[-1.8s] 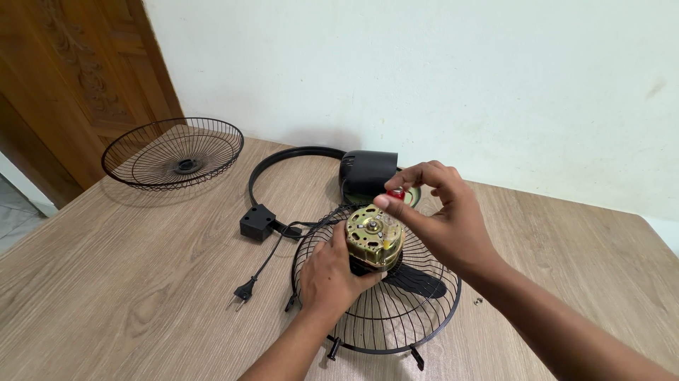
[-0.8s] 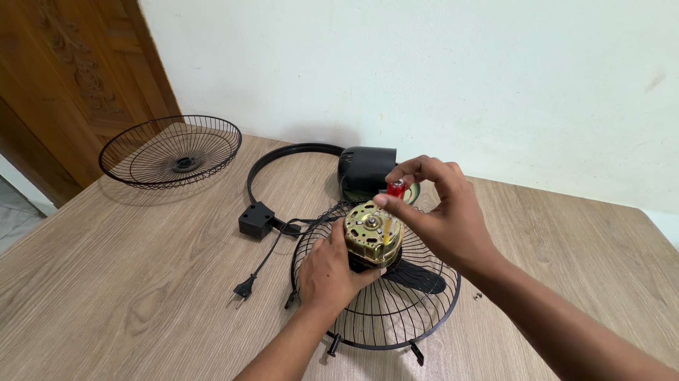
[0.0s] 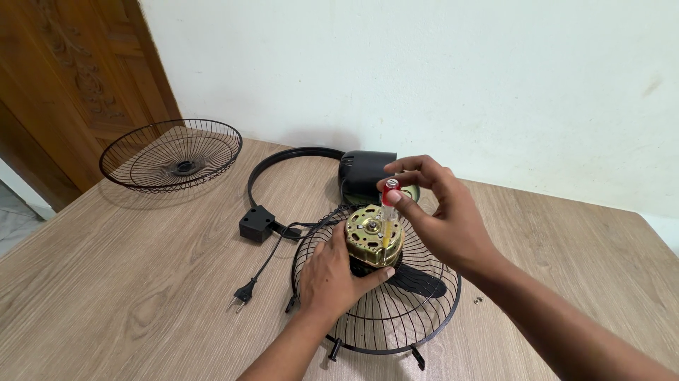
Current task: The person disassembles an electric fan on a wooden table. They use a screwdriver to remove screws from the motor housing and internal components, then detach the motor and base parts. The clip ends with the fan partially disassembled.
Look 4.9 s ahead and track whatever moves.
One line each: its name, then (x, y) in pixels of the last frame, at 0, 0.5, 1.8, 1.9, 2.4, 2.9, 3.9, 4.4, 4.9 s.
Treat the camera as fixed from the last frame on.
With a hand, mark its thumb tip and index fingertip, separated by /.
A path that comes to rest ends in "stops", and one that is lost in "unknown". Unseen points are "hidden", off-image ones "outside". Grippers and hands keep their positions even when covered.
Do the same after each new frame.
red and yellow screwdriver: (388, 216) (389, 218) (392, 212) (390, 214) (392, 220) (423, 204) (430, 319) (424, 323) (426, 323)
left hand: (393, 276)/(341, 223) (394, 277)/(337, 225) (377, 270)/(366, 258) (377, 268)/(369, 261) (381, 269)/(374, 264) (382, 266)/(379, 262) (370, 260)/(378, 255) (373, 264)/(378, 259) (384, 261)/(392, 258)
right hand: (385, 199)/(387, 185) (382, 211)/(388, 190) (395, 201)/(388, 178) (393, 202)/(388, 178) (392, 203)/(389, 190) (448, 175)/(434, 159) (396, 272)/(393, 273) stops

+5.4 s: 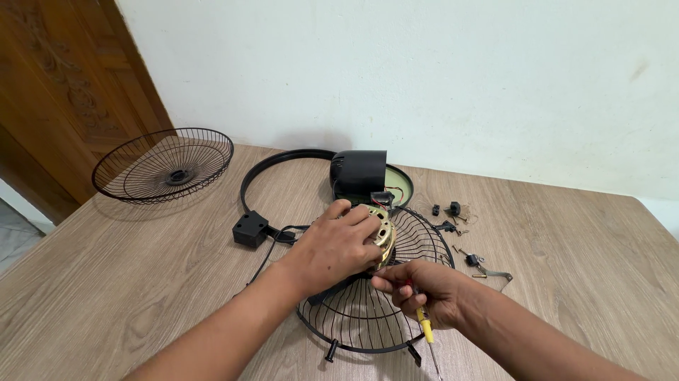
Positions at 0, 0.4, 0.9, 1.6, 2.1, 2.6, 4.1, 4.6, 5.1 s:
red and yellow screwdriver: (425, 324) (431, 325) (442, 324) (436, 242) (396, 220) (388, 223) (377, 220) (382, 225) (377, 218)
left hand: (371, 260)/(363, 261) (367, 257)/(368, 255) (370, 260)/(367, 255) (332, 228)/(323, 230) (379, 272)/(331, 214) (377, 273)/(334, 213) (377, 270)/(333, 211) (374, 271)/(335, 209) (375, 275)/(340, 203)
right hand: (385, 274)/(384, 277) (384, 274)/(380, 277) (391, 271)/(384, 275) (434, 211)/(427, 213) (398, 212)/(407, 187) (388, 220)/(392, 193) (374, 208)/(379, 193) (366, 227)/(369, 202) (372, 224)/(370, 175)

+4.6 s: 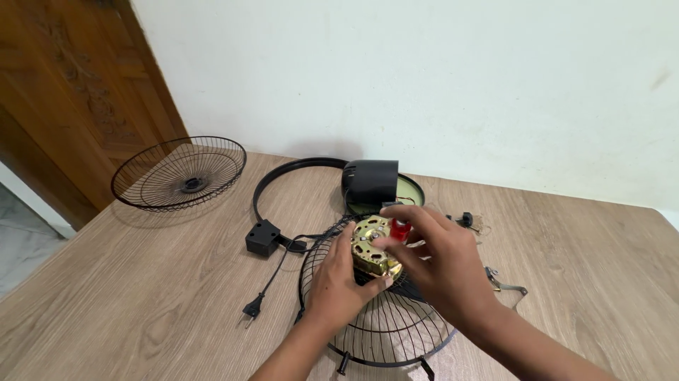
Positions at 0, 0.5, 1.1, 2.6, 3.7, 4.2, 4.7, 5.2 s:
red and yellow screwdriver: (398, 239) (375, 211) (409, 186) (288, 280) (333, 202) (331, 190) (284, 186) (286, 198)
brass fan motor with wire grille and blades: (377, 252) (371, 250) (360, 246) (229, 253) (153, 238) (159, 236) (150, 233) (150, 233)
black cup-shaped motor cover: (370, 183) (370, 183) (370, 183) (370, 183) (328, 191) (317, 182) (248, 157) (224, 166)
left hand: (388, 284)/(348, 220) (389, 288)/(354, 214) (374, 294)/(359, 210) (226, 281)/(221, 210) (172, 282)/(198, 213) (185, 232)/(194, 201) (177, 176)/(198, 180) (215, 168)/(229, 165)
right hand: (382, 241)/(385, 216) (388, 238)/(387, 189) (433, 187)/(433, 191) (338, 267)/(329, 274) (345, 208)/(368, 205) (345, 193)/(355, 198) (298, 180)/(298, 185) (299, 212)/(305, 201)

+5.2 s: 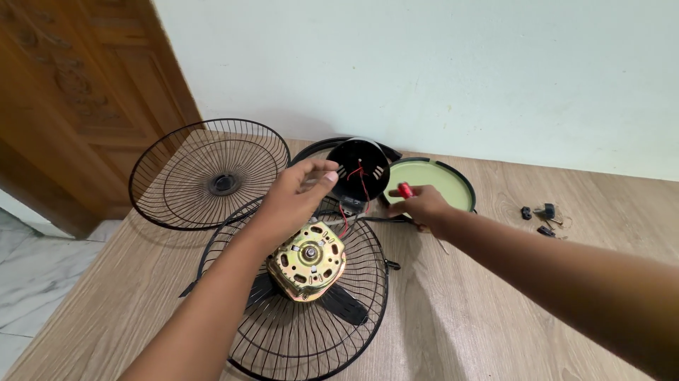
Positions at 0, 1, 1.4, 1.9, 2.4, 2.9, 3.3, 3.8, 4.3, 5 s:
red and yellow screwdriver: (414, 203) (476, 302) (532, 333) (558, 320) stops
round black base with green underside: (428, 187) (434, 226) (431, 234) (432, 265) (414, 215) (357, 87) (316, 103) (323, 107) (312, 117) (319, 143)
curved black stand arm: (324, 144) (324, 144) (324, 144) (324, 144) (324, 144) (407, 150) (400, 135) (417, 112) (425, 88) (438, 81)
left hand: (336, 174)/(338, 167) (405, 233)/(407, 224) (404, 243)/(389, 226) (436, 287)/(417, 257) (414, 237)/(402, 207) (318, 84)/(319, 89) (248, 119)/(262, 118) (252, 124)/(269, 121) (239, 140)/(260, 130) (239, 158)/(267, 147)
right hand: (392, 210)/(392, 197) (477, 296)/(464, 280) (516, 343)/(499, 323) (525, 330)/(495, 302) (474, 234)/(458, 220) (415, 155)/(407, 133) (407, 146)/(418, 140) (434, 123)/(447, 148) (454, 113)/(464, 136) (478, 124)/(482, 149)

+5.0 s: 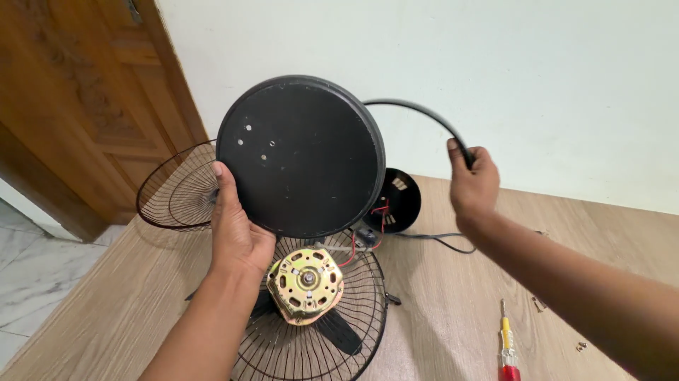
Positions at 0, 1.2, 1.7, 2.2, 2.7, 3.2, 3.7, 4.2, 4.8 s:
round black base with green underside: (300, 156) (350, 178) (475, 244) (487, 219) (457, 203) (505, 211) (581, 213) (580, 235) (583, 241)
curved black stand arm: (398, 103) (657, 130) (590, 159) (568, 138) (615, 168) (630, 130) hidden hidden hidden
left hand: (217, 165)/(248, 157) (294, 182)/(290, 156) (434, 159)/(417, 206) (536, 177)/(473, 159) (476, 175)/(437, 148) (458, 144)/(428, 107) (543, 133)/(508, 121) (568, 148)/(527, 133) (560, 157)/(520, 142)
right hand: (451, 143)/(455, 167) (639, 224)/(590, 260) (585, 213)/(562, 257) (579, 130)/(525, 169) (560, 160)/(537, 175) (551, 127)/(538, 139) (554, 176)/(537, 190) (549, 179)/(527, 194) (551, 172)/(523, 187)

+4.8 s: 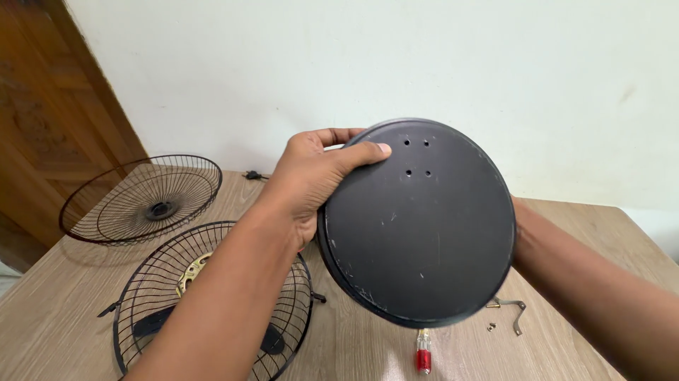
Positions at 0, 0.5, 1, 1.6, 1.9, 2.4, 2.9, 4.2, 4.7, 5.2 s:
round black base with green underside: (417, 222) (325, 129) (292, 157) (330, 184) (350, 204) (368, 242) (377, 219) (420, 206) (413, 213) (405, 210)
curved black stand arm: hidden (443, 133) (496, 47) (480, 37) (418, 60) (339, 140) (351, 127) hidden hidden hidden
left hand: (385, 152)/(373, 141) (291, 76)/(288, 54) (285, 113)/(264, 91) (303, 130)/(325, 129) (348, 150)/(312, 130) (379, 168)/(327, 184) (360, 163)/(350, 167) (391, 130)/(382, 133) (391, 159)/(389, 136) (379, 165)/(370, 138)
right hand: (428, 169)/(411, 184) (407, 126)/(391, 139) (388, 115)/(390, 107) (351, 133)/(359, 116) (366, 148)/(350, 139) (385, 152)/(366, 162) (409, 143)/(386, 150) (481, 80)/(471, 131) (449, 104)/(421, 145) (472, 275)/(477, 280)

